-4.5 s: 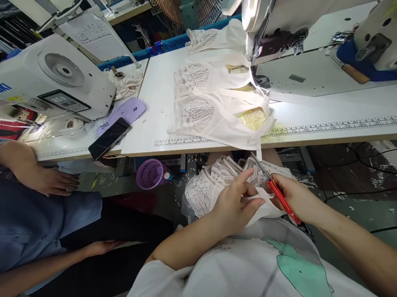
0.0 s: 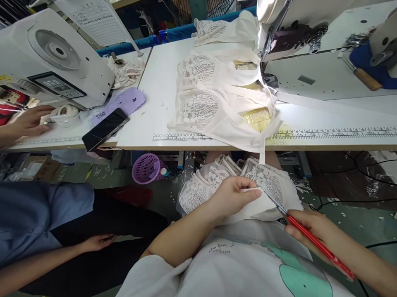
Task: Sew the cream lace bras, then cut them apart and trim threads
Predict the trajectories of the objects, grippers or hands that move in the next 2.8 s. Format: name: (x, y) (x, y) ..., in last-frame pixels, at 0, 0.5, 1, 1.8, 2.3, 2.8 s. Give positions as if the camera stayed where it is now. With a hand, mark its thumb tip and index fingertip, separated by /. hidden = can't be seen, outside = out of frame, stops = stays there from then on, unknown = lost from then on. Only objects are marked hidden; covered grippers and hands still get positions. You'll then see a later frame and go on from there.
red and orange handled scissors: (293, 220) (296, 219) (308, 191) (334, 191) (326, 218) (326, 215)
cream lace bra: (249, 210) (252, 209) (243, 211) (280, 215) (270, 202) (269, 202)
left hand: (266, 192)/(255, 198) (265, 192)/(258, 199) (267, 188)/(262, 190) (300, 199)/(291, 202) (295, 186)/(281, 191) (286, 186)/(280, 187)
right hand: (278, 230)/(302, 237) (288, 237)/(302, 236) (263, 198)/(275, 201) (294, 194)/(300, 196) (326, 241)/(333, 232) (306, 225)/(333, 235)

